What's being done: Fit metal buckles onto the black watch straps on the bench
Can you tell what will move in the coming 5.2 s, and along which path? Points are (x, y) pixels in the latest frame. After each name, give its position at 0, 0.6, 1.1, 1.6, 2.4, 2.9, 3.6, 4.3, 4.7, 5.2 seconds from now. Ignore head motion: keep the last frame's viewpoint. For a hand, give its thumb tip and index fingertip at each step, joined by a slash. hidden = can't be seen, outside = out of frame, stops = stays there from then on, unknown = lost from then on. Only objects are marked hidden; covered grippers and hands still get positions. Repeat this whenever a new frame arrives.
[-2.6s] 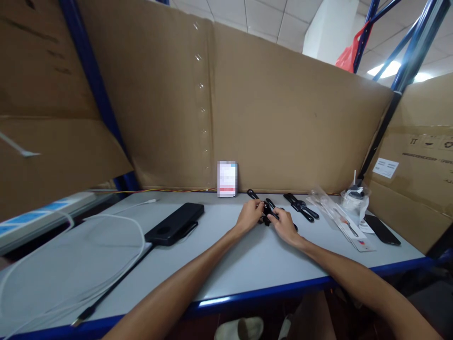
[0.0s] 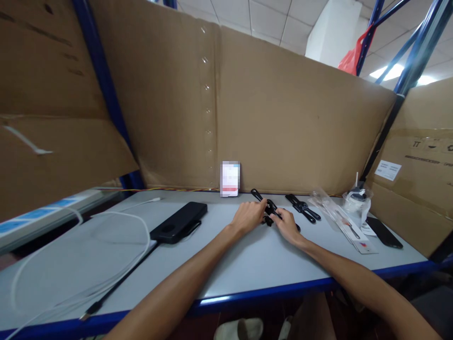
black watch with strap: (271, 206) (270, 207) (271, 207) (270, 206) (269, 207) (269, 208) (279, 199) (295, 205) hidden hidden
black watch with strap: hidden hidden hidden hidden hidden hidden (281, 213) (281, 213) (282, 213) (277, 200)
left hand: (264, 208)/(264, 208) (262, 207)/(263, 208) (263, 212)/(265, 209) (263, 214)/(267, 211) (261, 213)/(263, 210) (268, 211)/(265, 209) (259, 207)/(262, 207) (277, 229)/(279, 217) (265, 216)/(267, 215) (254, 210)/(263, 199)
right hand: (271, 215)/(275, 220) (271, 216)/(275, 221) (270, 216)/(274, 221) (272, 214)/(276, 220) (271, 216)/(275, 220) (270, 218)/(273, 221) (282, 205)/(284, 210) (297, 212)/(299, 216) (288, 220)/(292, 219) (283, 207)/(287, 209)

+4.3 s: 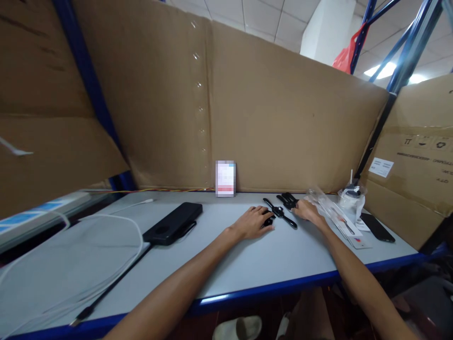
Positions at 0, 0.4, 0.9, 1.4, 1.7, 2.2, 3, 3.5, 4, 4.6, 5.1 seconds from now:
black watch with strap: (279, 212) (278, 211) (273, 198) (268, 200) (270, 197) (269, 200) (282, 188) (270, 195) (263, 203) stops
pile of small metal buckles: (268, 221) (260, 214) (259, 214) (259, 214) (259, 214) (259, 214) (259, 214) (259, 214) hidden hidden hidden
left hand: (274, 227)/(276, 215) (262, 215)/(263, 214) (251, 208)/(259, 198) (254, 204)/(261, 182) (256, 205)/(262, 182) (257, 206)/(263, 185) (260, 204)/(276, 187) (262, 202)/(268, 188) (268, 203)/(262, 203) stops
right hand: (293, 210)/(296, 213) (284, 218)/(289, 217) (279, 205)/(283, 207) (275, 201)/(283, 210) (277, 199)/(283, 207) (276, 201)/(283, 210) (288, 188)/(291, 199) (274, 201)/(279, 207) (268, 211)/(273, 217) stops

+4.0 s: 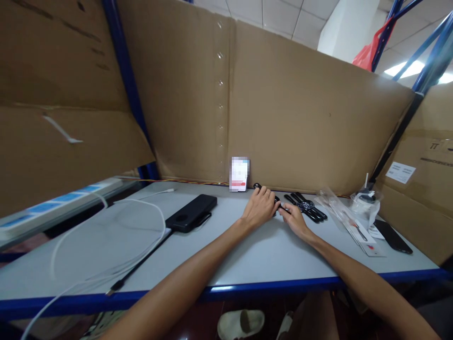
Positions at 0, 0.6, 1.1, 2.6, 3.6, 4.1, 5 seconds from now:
left hand: (279, 201)/(273, 201) (278, 201)/(274, 202) (277, 201)/(275, 202) (273, 204)/(271, 206) (271, 205)/(272, 207) (271, 207)/(273, 209) (269, 203)/(271, 204)

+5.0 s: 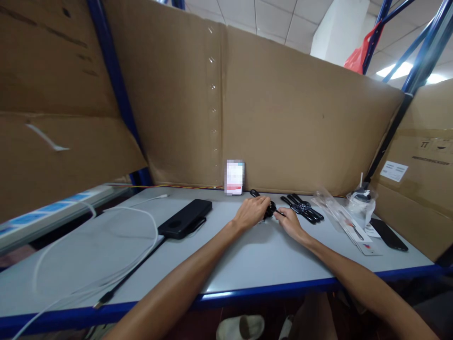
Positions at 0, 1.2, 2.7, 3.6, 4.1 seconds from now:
black watch with strap: (271, 207) (272, 209) (271, 210) (274, 207) (294, 203)
right hand: (274, 214)/(278, 220) (276, 214)/(281, 220) (275, 216)/(279, 222) (276, 213)/(277, 219) (297, 206)/(299, 213)

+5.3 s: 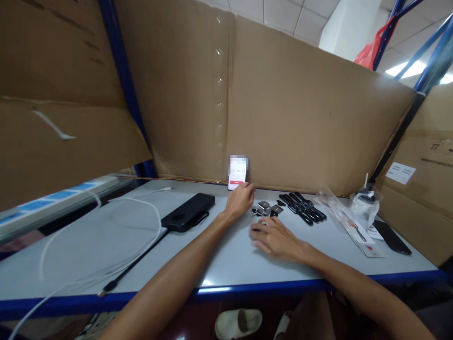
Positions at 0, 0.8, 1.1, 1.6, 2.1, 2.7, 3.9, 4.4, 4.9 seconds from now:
pile of small metal buckles: (267, 210) (271, 211) (274, 212) (279, 214) (275, 212) (274, 211) (262, 212) (264, 213) (265, 212)
left hand: (251, 191)/(255, 192) (267, 205)/(262, 211) (273, 211)/(274, 212) (270, 227)/(276, 204) (270, 222)/(275, 204) (268, 213)/(271, 200) (261, 192)/(258, 193) (262, 200)/(256, 199) (264, 199)/(257, 208)
right hand: (253, 244)/(244, 237) (265, 228)/(272, 205) (269, 217)/(272, 209) (284, 208)/(285, 202) (278, 220)/(277, 211) (280, 210)/(278, 202) (280, 212)/(278, 208) (284, 203)/(285, 195) (310, 192)/(312, 203)

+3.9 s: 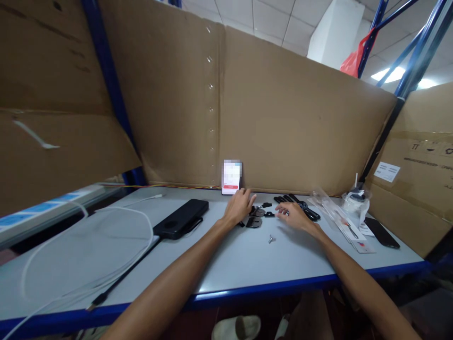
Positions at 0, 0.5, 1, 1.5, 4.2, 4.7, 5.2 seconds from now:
left hand: (256, 196)/(253, 196) (257, 204)/(251, 203) (258, 202)/(252, 212) (246, 194)/(247, 193) (294, 197)/(283, 226) (272, 190)/(276, 205) (252, 179)/(265, 195)
right hand: (276, 215)/(273, 210) (279, 205)/(279, 197) (304, 194)/(306, 204) (296, 218)/(298, 219) unknown

